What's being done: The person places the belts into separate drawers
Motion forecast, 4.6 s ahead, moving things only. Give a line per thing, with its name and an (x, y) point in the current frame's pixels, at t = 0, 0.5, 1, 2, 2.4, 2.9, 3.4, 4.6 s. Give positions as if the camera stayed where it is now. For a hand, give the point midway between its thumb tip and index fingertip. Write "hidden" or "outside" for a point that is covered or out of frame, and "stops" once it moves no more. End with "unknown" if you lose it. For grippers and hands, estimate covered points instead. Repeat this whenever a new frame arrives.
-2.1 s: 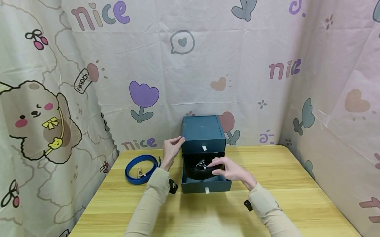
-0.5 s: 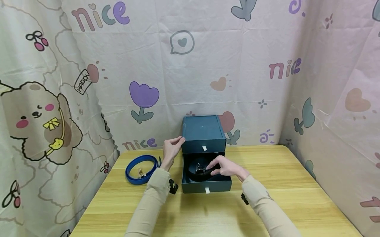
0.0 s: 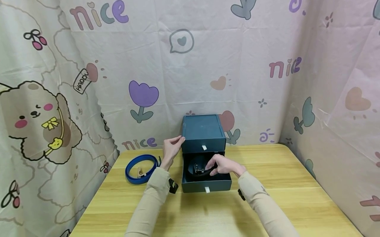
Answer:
right hand: (204, 175) (205, 177) (204, 177) (204, 171) (207, 169) (209, 173) (209, 183) (204, 195)

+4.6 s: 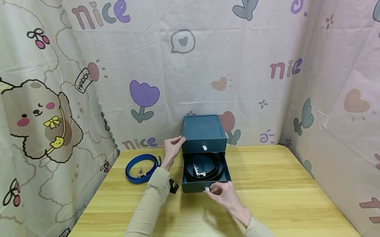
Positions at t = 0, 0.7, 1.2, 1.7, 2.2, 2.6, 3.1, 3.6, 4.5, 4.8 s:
teal drawer with white pull tab: (206, 182) (206, 182) (206, 181) (207, 181) (207, 180) (207, 179) (206, 177) (206, 175) (205, 170) (205, 169)
right hand: (204, 195) (204, 195) (204, 193) (204, 193) (204, 190) (204, 189) (203, 186) (203, 185) (202, 180) (202, 179)

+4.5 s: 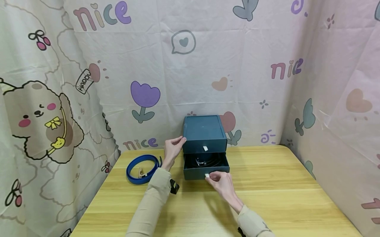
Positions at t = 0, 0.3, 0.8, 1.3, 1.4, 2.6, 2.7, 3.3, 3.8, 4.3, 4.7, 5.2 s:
teal drawer with white pull tab: (206, 170) (206, 170) (205, 168) (205, 166) (205, 166) (204, 164) (204, 164) (204, 162) (204, 161) stops
right hand: (203, 180) (203, 179) (202, 177) (202, 175) (202, 175) (201, 171) (201, 171) (201, 168) (201, 167) (201, 165) stops

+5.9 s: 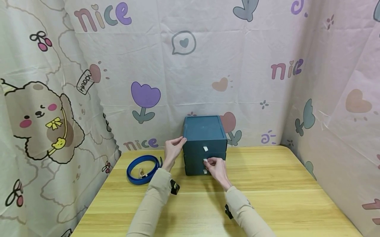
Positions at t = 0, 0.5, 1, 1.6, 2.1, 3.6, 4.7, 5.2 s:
left hand: (181, 139) (180, 138) (180, 138) (177, 145) (184, 163) (203, 174) stops
right hand: (201, 164) (202, 163) (207, 152) (222, 135) stops

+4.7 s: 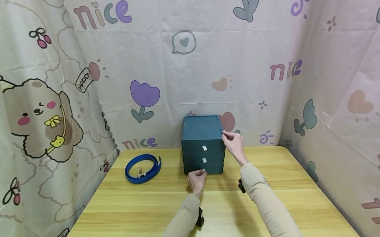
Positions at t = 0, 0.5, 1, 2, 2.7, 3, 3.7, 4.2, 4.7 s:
left hand: (202, 173) (202, 174) (202, 176) (202, 179) (203, 180) (203, 181) (204, 184) stops

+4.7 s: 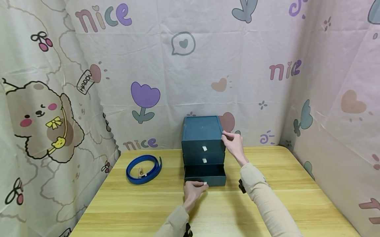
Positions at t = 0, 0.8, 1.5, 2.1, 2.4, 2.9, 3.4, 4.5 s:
teal drawer with white pull tab: (205, 176) (205, 178) (205, 179) (205, 180) (205, 181) (205, 182) stops
left hand: (203, 187) (204, 190) (203, 193) (203, 195) (203, 197) (203, 199) (203, 202) (202, 204)

